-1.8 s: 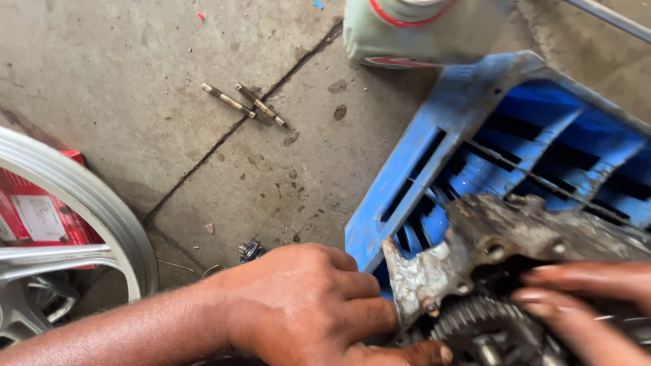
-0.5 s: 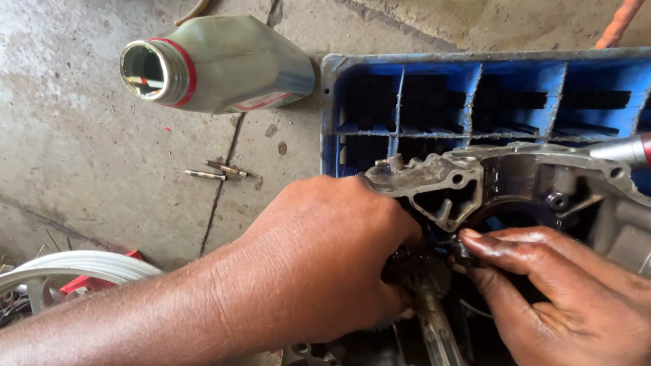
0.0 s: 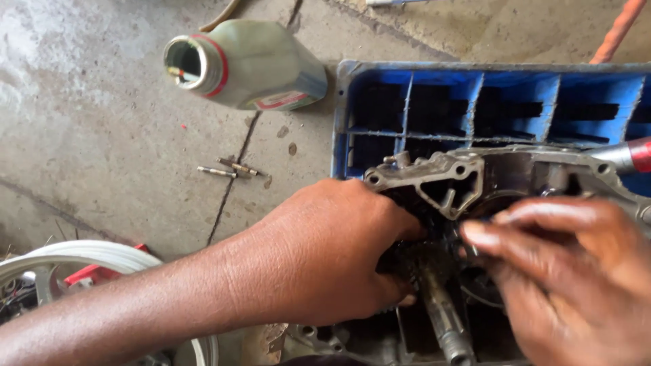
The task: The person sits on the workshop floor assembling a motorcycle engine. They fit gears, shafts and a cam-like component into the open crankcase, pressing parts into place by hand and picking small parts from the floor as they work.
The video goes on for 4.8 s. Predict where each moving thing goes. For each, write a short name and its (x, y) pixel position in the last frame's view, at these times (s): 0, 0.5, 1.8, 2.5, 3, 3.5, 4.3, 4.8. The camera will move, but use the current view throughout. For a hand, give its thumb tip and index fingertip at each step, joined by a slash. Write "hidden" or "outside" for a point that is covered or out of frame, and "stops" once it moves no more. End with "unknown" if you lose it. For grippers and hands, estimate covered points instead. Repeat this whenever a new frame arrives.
large slotted steel gear: (392, 290) (383, 286) (378, 277) (369, 274) (379, 269) (377, 265) hidden hidden
small dark shift fork: (468, 240) (403, 214) (406, 207) hidden hidden hidden hidden (499, 268)
left hand: (396, 297)/(402, 253) (396, 240)/(396, 196) (383, 242)/(390, 218) (368, 266)/(386, 218) (363, 282)/(387, 224) (366, 281)/(398, 207) (362, 279)/(373, 263) (380, 282)/(382, 274)
right hand: (478, 251)/(466, 226) (444, 228)/(433, 208) (446, 214)/(430, 196) (450, 223)/(430, 202) (437, 229)/(420, 210) (434, 234)/(421, 214) unknown

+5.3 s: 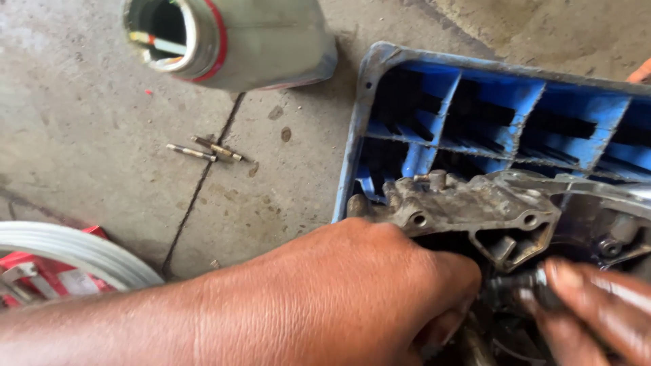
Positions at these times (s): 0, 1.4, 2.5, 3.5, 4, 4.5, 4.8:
small dark shift fork: (517, 290) (472, 255) (475, 271) (493, 268) (493, 270) (482, 268) (462, 249)
left hand: (422, 344)/(420, 334) (447, 279)/(430, 254) (443, 256)/(438, 237) (461, 251)/(441, 230) (420, 268)/(456, 232) (433, 261)/(411, 260) (439, 257)/(422, 248)
right hand: (525, 302)/(532, 260) (472, 300)/(488, 278) (477, 307)/(522, 330) (479, 315)/(503, 288) (482, 314)/(506, 286) (490, 327)/(498, 262) (470, 299)/(470, 247)

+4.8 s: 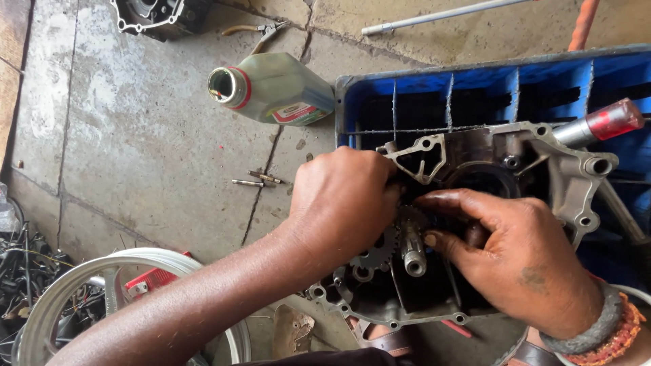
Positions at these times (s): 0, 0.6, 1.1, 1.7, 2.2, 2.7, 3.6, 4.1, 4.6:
large slotted steel gear: (372, 247) (374, 246) (377, 245) (374, 251) (374, 256) (382, 252) (314, 256) stops
grooved cylindrical shift drum: (302, 297) (302, 297) (302, 297) (302, 297) (302, 297) (302, 297) (302, 297) (294, 291) (212, 311)
small dark shift fork: (411, 197) (425, 203) (418, 194) (416, 202) (418, 206) (420, 198) hidden hidden hidden
left hand: (386, 196)/(379, 196) (388, 190)/(373, 197) (398, 193)/(387, 187) (393, 198)/(389, 194) (398, 212)/(395, 210) (401, 211)/(397, 206) (243, 232)/(243, 220) (308, 265)/(291, 260) (268, 285)/(261, 252)
right hand: (430, 240)/(426, 203) (429, 241)/(448, 225) (433, 241)/(444, 221) (428, 246)/(448, 232) (429, 245)/(452, 233) (440, 246)/(471, 246) outside unknown

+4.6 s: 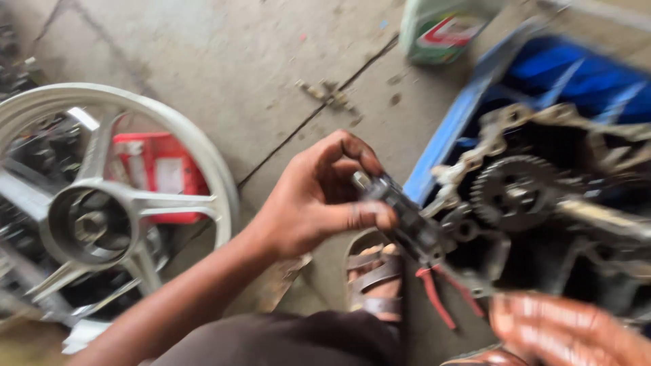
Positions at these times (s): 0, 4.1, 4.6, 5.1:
grooved cylindrical shift drum: (399, 213) outside outside (637, 254)
left hand: (382, 213)/(370, 175) (457, 127)/(459, 118) (460, 133)/(474, 109) (465, 134)/(477, 109)
right hand: (515, 351)/(519, 292) outside unknown

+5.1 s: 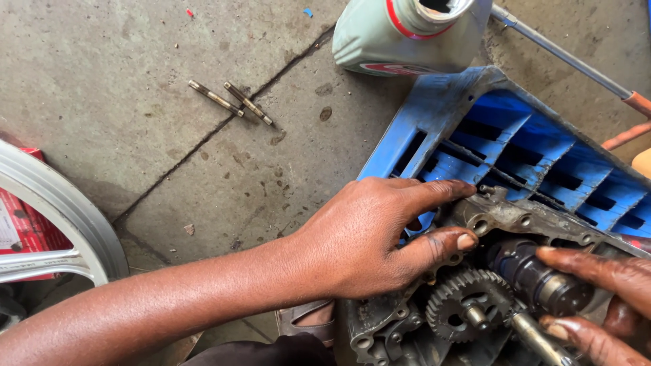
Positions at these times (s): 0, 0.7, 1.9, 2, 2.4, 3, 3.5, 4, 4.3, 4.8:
large slotted steel gear: (469, 308) (469, 308) (469, 308) (469, 308) (467, 322) (467, 312) (409, 265) (287, 169) (280, 161) (340, 225)
grooved cylindrical shift drum: (537, 277) (531, 275) (519, 263) (520, 271) (525, 288) (546, 316) (536, 314) (522, 285) (523, 274) (510, 263)
left hand: (465, 245)/(469, 186) (471, 245)/(472, 192) (461, 241)/(466, 189) (469, 240)/(473, 189) outside/(497, 279) (457, 359)/(497, 290) (424, 325)/(431, 253) (308, 205)/(276, 146) (296, 195)/(266, 140) (363, 271)/(326, 205)
right hand: (561, 329)/(559, 254) (545, 319)/(544, 250) (540, 296)/(527, 221) (526, 298)/(527, 223) (521, 298)/(519, 227) (526, 306)/(503, 228) (525, 297)/(505, 222) (532, 280)/(508, 213) (530, 271)/(526, 203) (562, 248)/(486, 203)

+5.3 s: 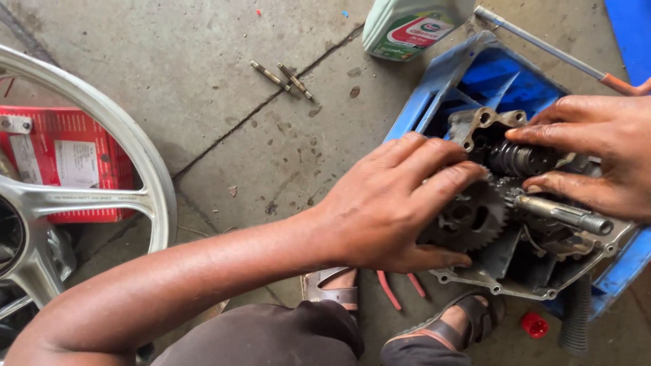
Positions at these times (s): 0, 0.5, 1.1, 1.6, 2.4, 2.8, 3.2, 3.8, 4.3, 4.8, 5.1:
large slotted steel gear: (464, 215) (451, 252) (491, 224) (480, 213) (480, 223) (472, 232) (470, 223) (468, 214) (464, 221) (419, 214) (460, 218)
grooved cylindrical shift drum: (519, 160) (525, 153) (515, 165) (519, 169) (529, 176) stops
left hand: (456, 259)/(481, 166) (426, 279)/(456, 203) (482, 261)/(516, 172) (481, 249)/(501, 169) (469, 239)/(517, 165) (486, 252)/(526, 179) (481, 259)/(508, 171) (457, 240)/(510, 173) (468, 249)/(502, 173) (434, 240)/(448, 160) (486, 257)/(501, 174)
right hand: (531, 185)/(516, 132) (544, 186)/(527, 130) (535, 200)/(516, 153) (535, 199)/(509, 153) (512, 298)/(545, 209) (500, 267)/(528, 203) (494, 268)/(519, 206) (497, 248)/(528, 193) (505, 242)/(514, 198) (590, 241)/(582, 204) (590, 240)/(585, 203)

